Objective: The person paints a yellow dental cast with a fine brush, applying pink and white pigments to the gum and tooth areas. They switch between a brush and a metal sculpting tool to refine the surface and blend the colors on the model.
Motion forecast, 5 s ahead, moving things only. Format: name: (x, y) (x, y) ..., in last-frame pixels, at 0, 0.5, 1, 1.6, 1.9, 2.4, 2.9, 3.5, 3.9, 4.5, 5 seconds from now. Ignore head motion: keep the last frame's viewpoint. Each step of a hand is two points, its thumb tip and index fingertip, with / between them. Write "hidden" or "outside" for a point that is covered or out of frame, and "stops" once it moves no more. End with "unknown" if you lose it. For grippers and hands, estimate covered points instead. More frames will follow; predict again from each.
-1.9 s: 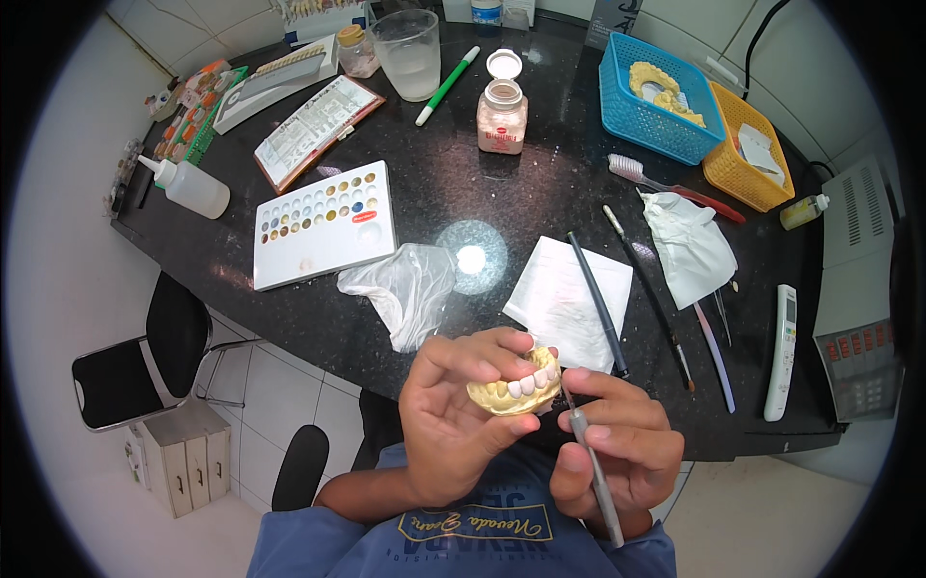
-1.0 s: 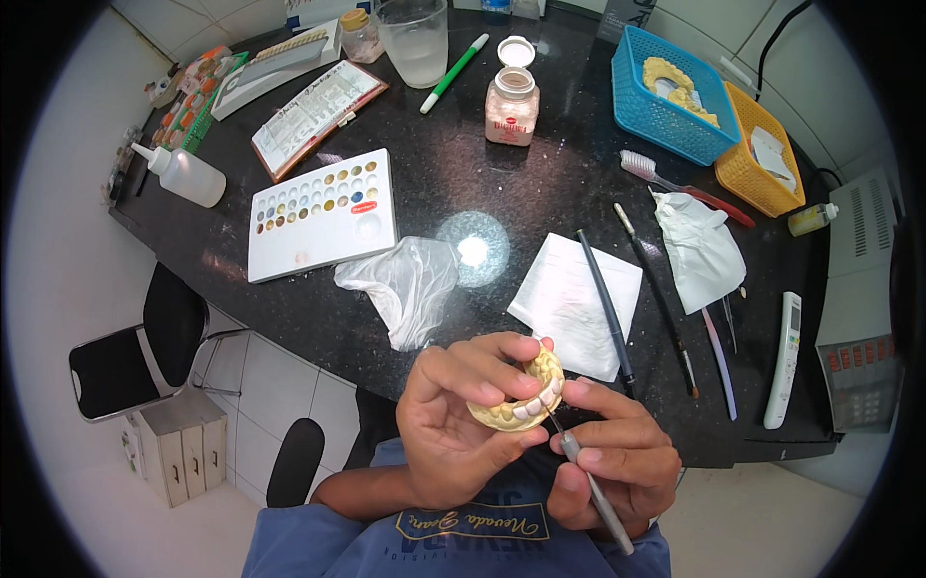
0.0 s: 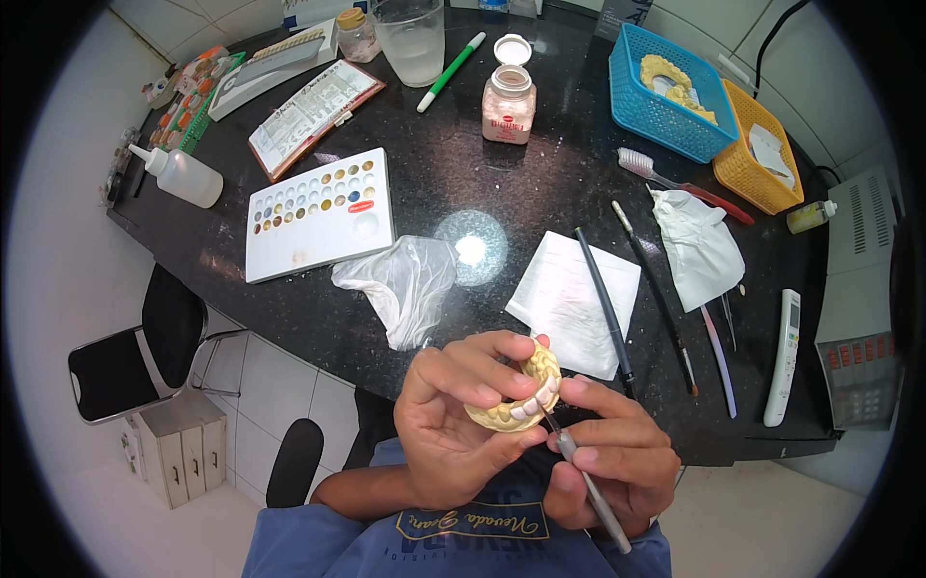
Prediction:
yellow dental cast with white teeth: (521, 396) (517, 387) (529, 388) (526, 389) (526, 390) (525, 391) (526, 391) (523, 384) (529, 395) (479, 372) (445, 348)
metal sculpting tool: (586, 480) (575, 492) (601, 481) (595, 481) (593, 480) (593, 481) (593, 481) (602, 501) (642, 504) (667, 267) (667, 267)
dark-handled paintbrush: (605, 306) (605, 306) (605, 306) (605, 306) (605, 306) (605, 306) (605, 306) (605, 306) (605, 306) (597, 299) (707, 248)
right hand: (541, 470)/(581, 447) (533, 491)/(562, 478) (557, 471)/(603, 450) unknown

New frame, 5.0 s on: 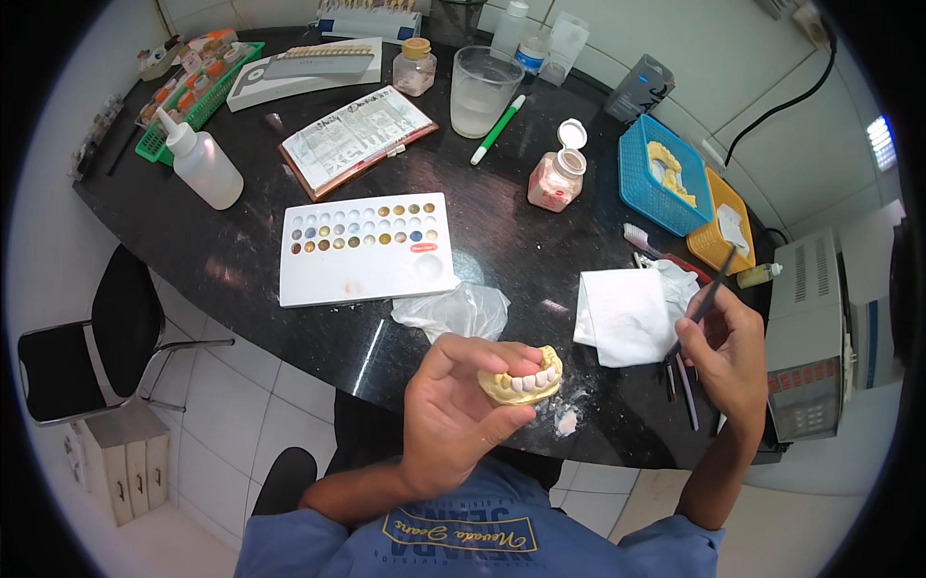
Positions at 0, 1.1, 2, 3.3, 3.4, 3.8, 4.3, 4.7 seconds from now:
yellow dental cast with white teeth: (524, 380) (495, 385) (484, 379) (522, 401) stops
dark-handled paintbrush: (700, 311) (639, 79) (649, 444) (597, 469) stops
left hand: (531, 415)/(500, 364) (511, 429)/(476, 378) (500, 408)/(454, 369) (529, 432)/(504, 406) stops
right hand: (686, 324)/(692, 322) (637, 92)/(642, 85) (614, 435)/(623, 416) (573, 489)/(603, 477) stops

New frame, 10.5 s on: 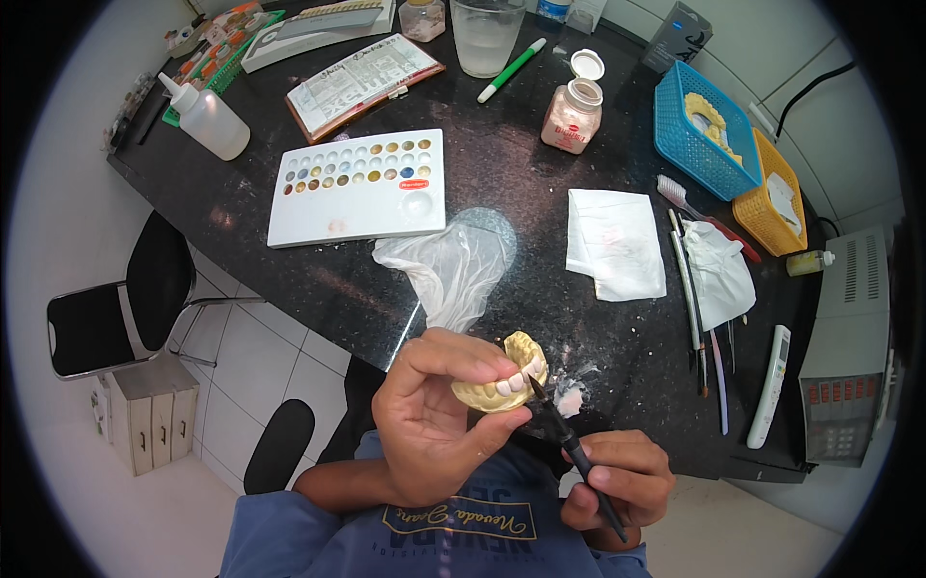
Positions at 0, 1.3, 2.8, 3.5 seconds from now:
yellow dental cast with white teeth: (508, 379) (514, 374) (514, 388) (558, 397)
dark-handled paintbrush: (580, 458) (588, 460) (648, 427) (616, 440)
left hand: (528, 415)/(479, 371) (523, 416)/(475, 364) (525, 432)/(484, 361) (540, 418)/(547, 336)
right hand: (555, 481)/(592, 469) (563, 483)/(605, 473) (608, 475)/(632, 426) (543, 440)/(604, 435)

